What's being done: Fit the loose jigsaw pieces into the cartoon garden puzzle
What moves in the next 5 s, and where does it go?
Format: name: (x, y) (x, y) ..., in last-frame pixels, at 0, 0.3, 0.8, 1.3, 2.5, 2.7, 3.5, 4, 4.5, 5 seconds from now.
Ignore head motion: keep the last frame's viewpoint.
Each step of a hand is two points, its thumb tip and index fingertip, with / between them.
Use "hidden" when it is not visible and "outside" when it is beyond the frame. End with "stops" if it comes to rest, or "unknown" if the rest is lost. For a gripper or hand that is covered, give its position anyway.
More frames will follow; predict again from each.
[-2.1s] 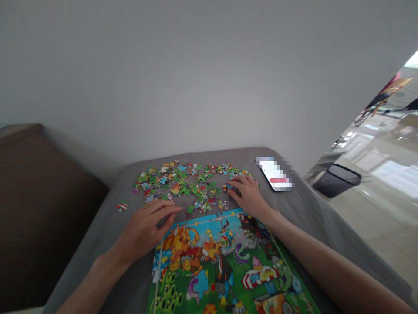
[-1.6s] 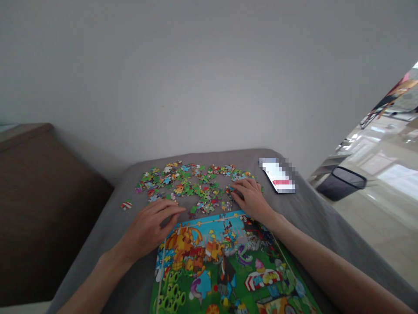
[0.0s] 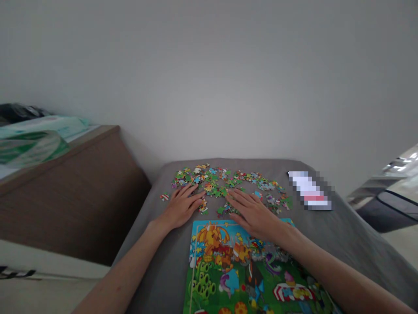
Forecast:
left hand: (202, 200)/(205, 193) (201, 200)/(205, 194) (202, 200)/(206, 194) (201, 202)/(205, 194) (212, 200)/(213, 189) (209, 207)/(211, 196) (209, 209)/(214, 204) (194, 181)/(196, 175) (210, 193)/(208, 182) (212, 200)/(208, 187)
right hand: (232, 215)/(224, 199) (236, 207)/(231, 194) (253, 206)/(248, 192) (258, 207)/(254, 194) stops

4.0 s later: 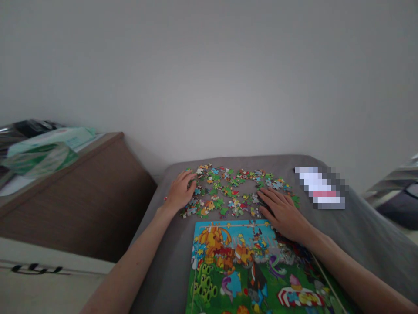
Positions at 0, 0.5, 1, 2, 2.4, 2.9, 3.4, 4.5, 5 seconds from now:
orange patterned jigsaw piece: hidden hidden hidden hidden hidden (229, 174) (222, 216) (231, 209) (249, 230)
left hand: (195, 182)/(197, 175) (211, 193)/(210, 181) (213, 200)/(210, 187) (210, 194)/(210, 184) (228, 179)/(232, 176) (231, 172)/(230, 173) (222, 223)/(223, 222) (217, 222)/(224, 215) (216, 222)/(222, 216)
right hand: (260, 207)/(256, 194) (261, 207)/(256, 194) (261, 207)/(256, 194) (261, 207)/(256, 194) (261, 206)/(256, 193) (262, 206)/(255, 193) (262, 206)/(256, 194) (238, 216)/(230, 204) (251, 233)/(245, 230)

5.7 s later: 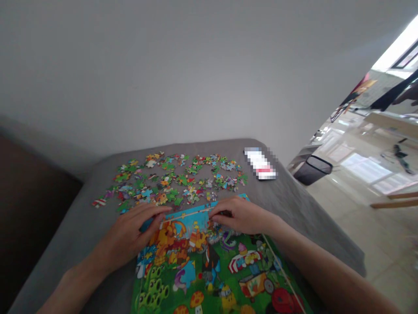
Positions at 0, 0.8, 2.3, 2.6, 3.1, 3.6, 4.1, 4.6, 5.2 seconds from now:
orange patterned jigsaw piece: (212, 221) (211, 218) (166, 242) (156, 241) (160, 245) (163, 256) (166, 269) hidden hidden
left hand: (164, 220)/(171, 211) (161, 220)/(169, 214) (155, 260)/(162, 207) (156, 251)/(162, 205) (170, 254)/(171, 204) (161, 232)/(161, 199) (160, 230)/(160, 198) (157, 230)/(161, 200) (156, 229)/(158, 198)
right hand: (213, 218)/(208, 223) (212, 224)/(208, 219) (171, 243)/(165, 241) (166, 239)/(160, 241) (162, 239)/(149, 245) (174, 303)/(158, 291) (167, 276)/(163, 266) (153, 257)/(142, 264) (160, 283)/(144, 275)

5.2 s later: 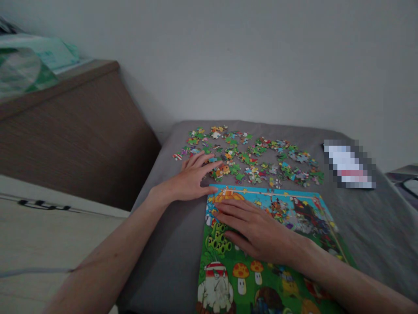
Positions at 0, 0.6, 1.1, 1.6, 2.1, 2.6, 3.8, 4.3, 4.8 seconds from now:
orange patterned jigsaw piece: hidden hidden hidden (244, 208) (237, 200) (233, 208) (240, 204) (242, 207) (243, 211)
right hand: (226, 232)/(212, 220) (215, 211)/(214, 208) (221, 218)/(214, 205) (245, 217)/(241, 207) (236, 204)/(234, 196) (233, 214)/(228, 206) (231, 213)/(240, 204) (241, 216)/(233, 195) (241, 220)/(242, 209)

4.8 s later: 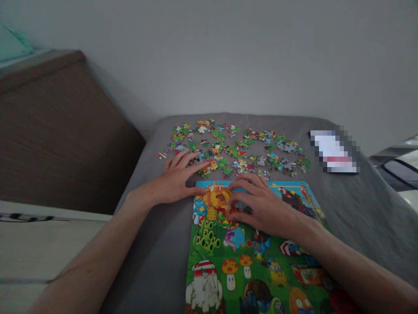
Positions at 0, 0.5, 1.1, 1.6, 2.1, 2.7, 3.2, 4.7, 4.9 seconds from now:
orange patterned jigsaw piece: (231, 208) (233, 213) (235, 211) (236, 214) (236, 219) (237, 225) (236, 215) (229, 224) (229, 224)
right hand: (230, 216)/(230, 205) (231, 222)/(231, 206) (237, 216)/(231, 212) (240, 219)/(238, 217) (239, 233)/(234, 213) (234, 235)/(236, 223) (236, 223)/(235, 210) (231, 236)/(227, 215) (231, 236)/(226, 216)

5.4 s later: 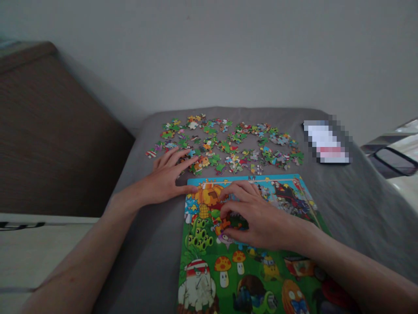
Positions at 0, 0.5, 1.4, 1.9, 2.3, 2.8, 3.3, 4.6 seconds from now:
orange patterned jigsaw piece: (225, 223) (246, 188) (232, 193) (233, 192) (226, 194) (227, 193) (228, 191) (225, 195)
right hand: (226, 230)/(224, 222) (249, 191)/(234, 186) (234, 195)/(225, 190) (236, 196)/(226, 187) (227, 200)/(221, 192) (232, 197)/(225, 188) (230, 189)/(226, 188) (227, 198)/(223, 199)

